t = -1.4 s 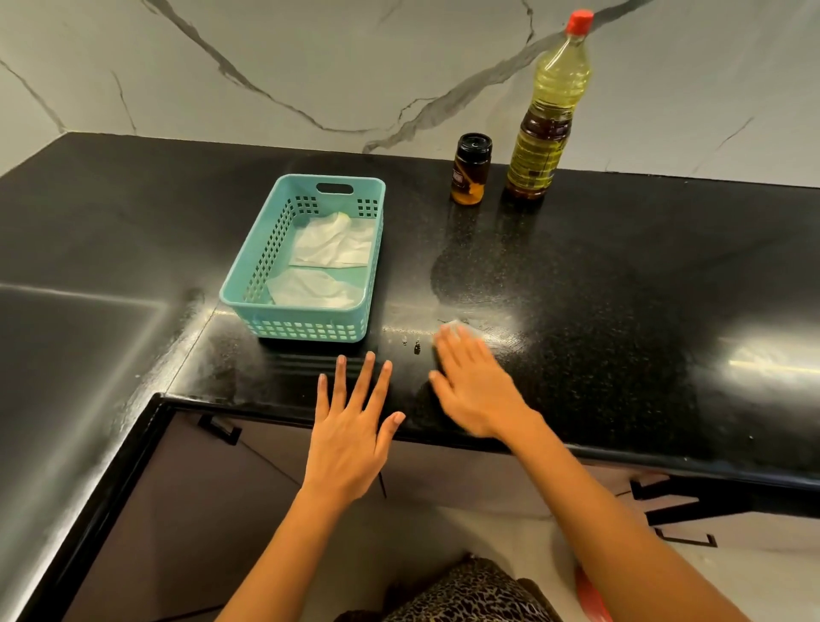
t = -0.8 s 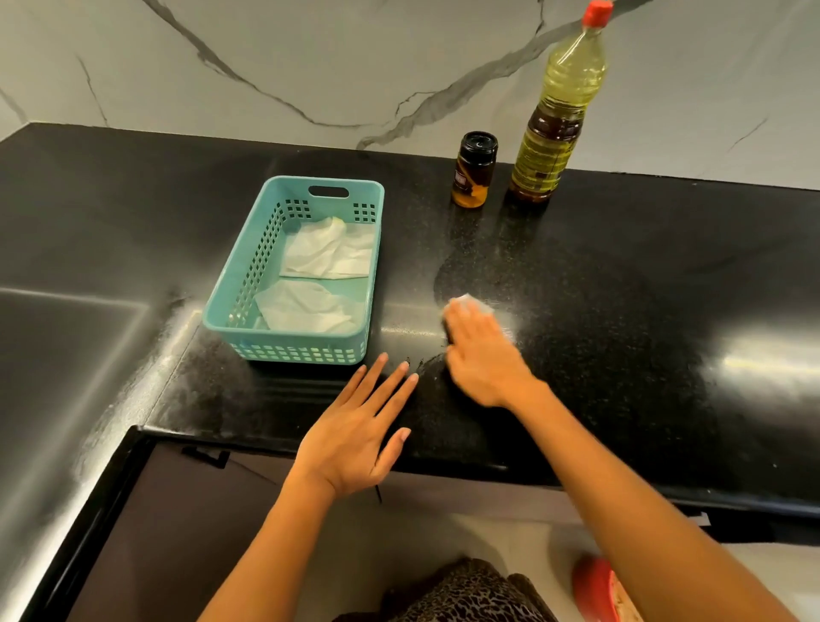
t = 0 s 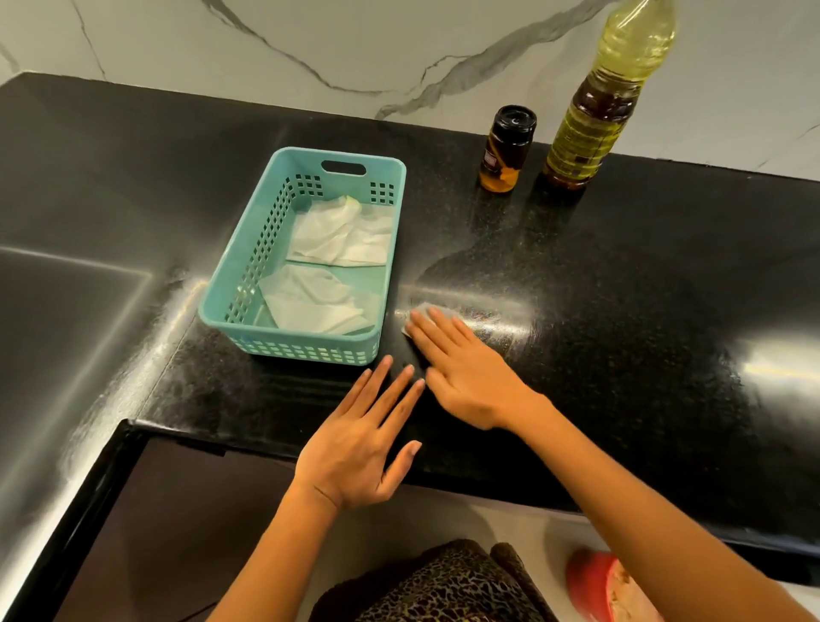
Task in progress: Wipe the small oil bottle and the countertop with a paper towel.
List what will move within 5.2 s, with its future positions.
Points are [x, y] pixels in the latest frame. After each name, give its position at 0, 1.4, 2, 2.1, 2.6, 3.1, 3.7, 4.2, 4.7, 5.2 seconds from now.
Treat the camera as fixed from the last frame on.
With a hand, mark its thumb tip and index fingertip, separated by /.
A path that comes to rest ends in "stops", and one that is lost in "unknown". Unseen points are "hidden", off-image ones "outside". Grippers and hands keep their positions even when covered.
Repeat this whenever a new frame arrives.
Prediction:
folded white paper towel: [428, 319] [425, 318] [422, 374] [418, 437] [390, 412] [415, 391] [496, 455] [741, 499] [757, 428] [697, 420]
left hand: [417, 436]/[415, 379] [413, 436]/[417, 378] [387, 444]/[374, 382] [374, 440]/[359, 382] [349, 431]/[333, 375] [345, 431]/[331, 376] [417, 451]/[402, 387] [515, 423]/[484, 364] [523, 422]/[485, 362] [523, 421]/[488, 362]
right hand: [442, 368]/[419, 315] [435, 367]/[408, 319] [422, 440]/[396, 379] [434, 502]/[395, 439] [393, 477]/[369, 410] [400, 439]/[397, 370] [499, 500]/[476, 440] [695, 522]/[684, 470] [728, 452]/[709, 418] [698, 449]/[660, 400]

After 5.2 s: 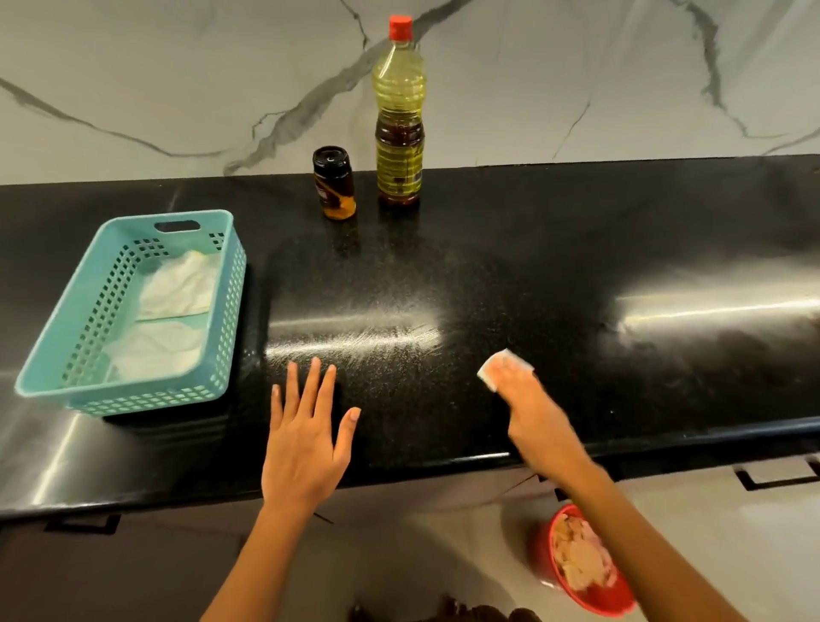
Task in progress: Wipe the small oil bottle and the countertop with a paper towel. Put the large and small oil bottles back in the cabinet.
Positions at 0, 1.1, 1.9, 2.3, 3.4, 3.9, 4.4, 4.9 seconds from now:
folded white paper towel: [504, 369] [370, 347] [466, 428] [619, 497] [738, 519] hidden hidden hidden
left hand: [354, 408]/[328, 366] [350, 405]/[325, 362] [347, 409]/[320, 370] [503, 417]/[476, 360] [730, 487]/[735, 411] [728, 461]/[720, 401] [574, 358]/[544, 285] [370, 251]/[325, 189]
right hand: [517, 392]/[484, 361] [394, 377]/[357, 344] [475, 464]/[446, 443] [614, 502]/[600, 484] [680, 581]/[676, 568] [697, 556]/[688, 541] [703, 418]/[696, 403] [461, 227]/[454, 220]

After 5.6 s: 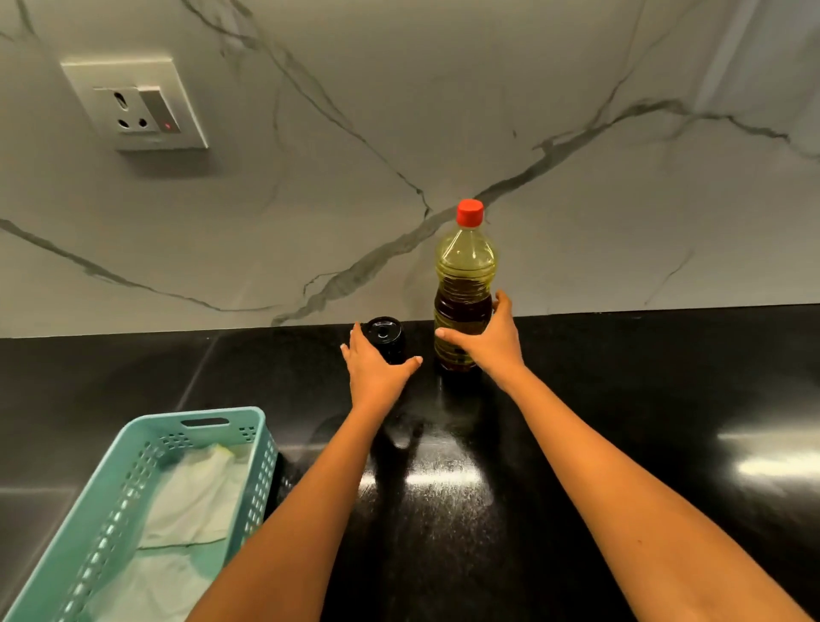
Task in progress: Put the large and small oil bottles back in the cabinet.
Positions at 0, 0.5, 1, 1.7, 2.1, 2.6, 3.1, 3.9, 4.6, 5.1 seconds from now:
small oil bottle with black cap: [386, 341] [384, 351] [372, 401] outside outside outside outside stops
large oil bottle with red cap: [465, 289] [463, 290] [487, 339] [562, 620] outside outside outside stops
left hand: [420, 357]/[359, 326] [412, 355]/[381, 343] [406, 409]/[369, 395] outside outside outside outside unknown
right hand: [437, 331]/[493, 293] [435, 334]/[472, 311] [450, 406]/[495, 365] outside outside outside outside unknown

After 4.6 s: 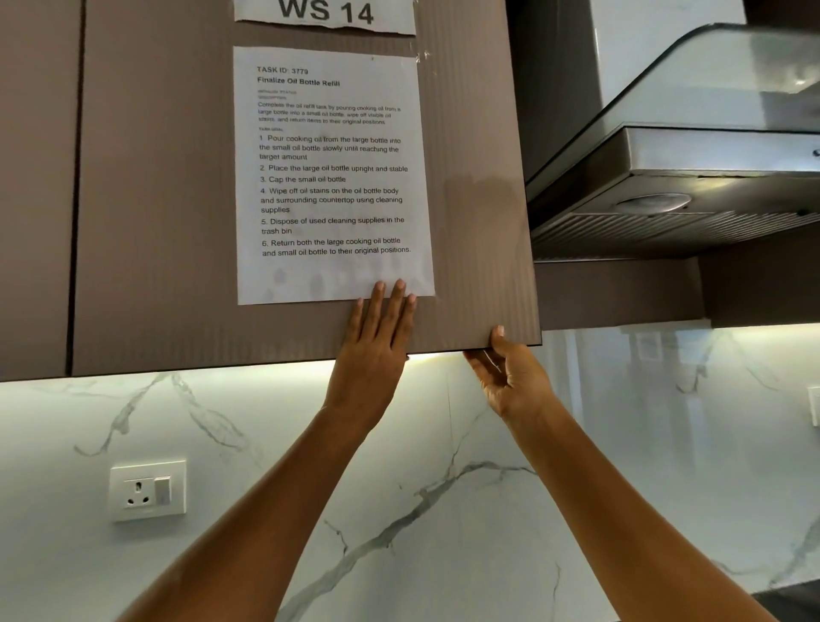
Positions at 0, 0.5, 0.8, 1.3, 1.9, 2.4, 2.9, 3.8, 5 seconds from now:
brown cabinet door with instruction sheet: [301, 160] [325, 128] [332, 81] outside outside outside outside [89, 242] [89, 242]
left hand: [393, 351]/[399, 294] [427, 365]/[438, 307] [551, 334]/[593, 245] unknown
right hand: [492, 328]/[493, 336] [514, 329]/[516, 331] [547, 327]/[588, 312] unknown

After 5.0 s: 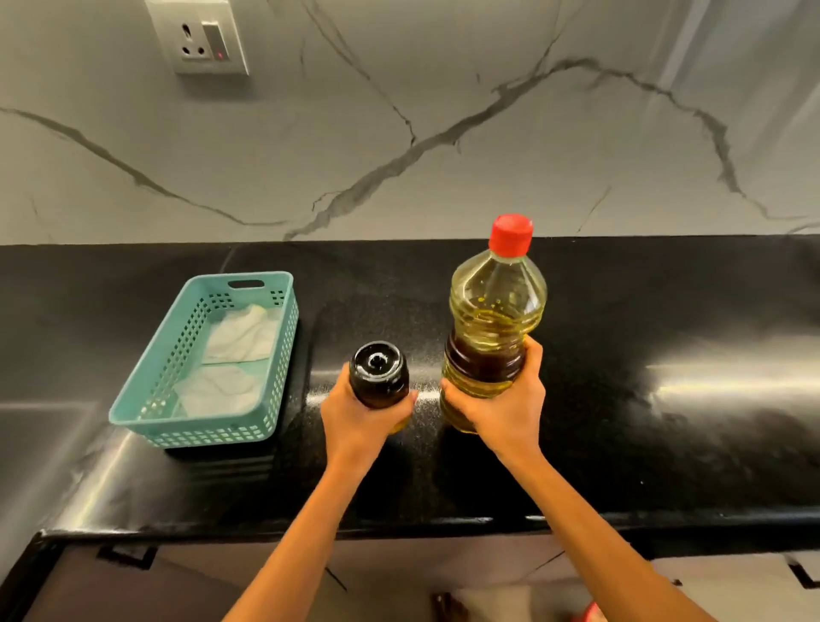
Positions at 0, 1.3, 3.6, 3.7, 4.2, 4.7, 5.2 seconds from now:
small oil bottle with black cap: [382, 385] outside outside outside outside outside outside
large oil bottle with red cap: [492, 330] outside outside outside stops
left hand: [419, 392]/[384, 363] outside outside outside outside outside outside
right hand: [442, 382]/[504, 328] outside outside outside outside outside outside

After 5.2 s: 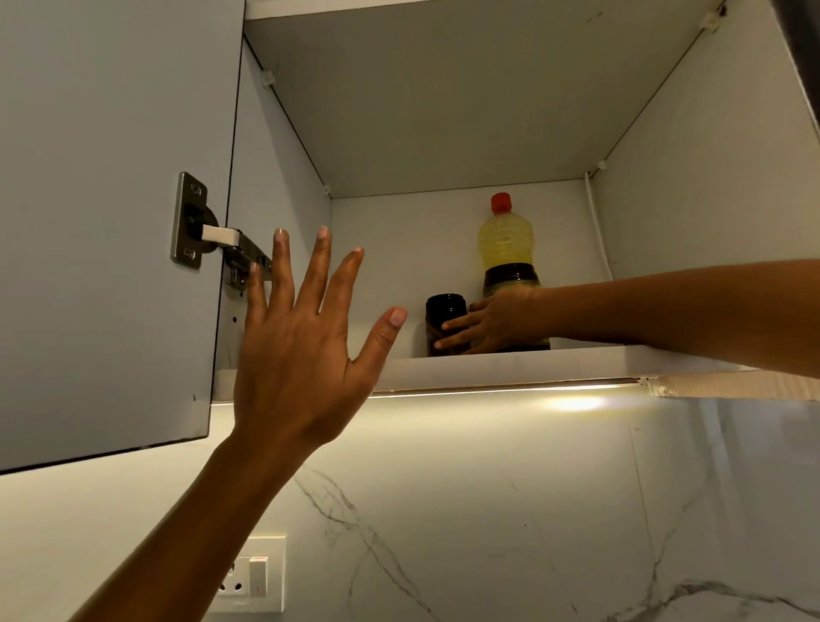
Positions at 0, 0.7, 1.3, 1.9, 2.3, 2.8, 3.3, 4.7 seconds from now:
brown cabinet door with instruction sheet: [109, 205] [109, 205] [109, 205] [109, 205] hidden hidden hidden [451, 158]
left hand: [398, 310]/[355, 236] [399, 327]/[341, 247] unknown
right hand: [520, 344]/[448, 353] [515, 306]/[437, 290] [653, 591]/[544, 347] unknown

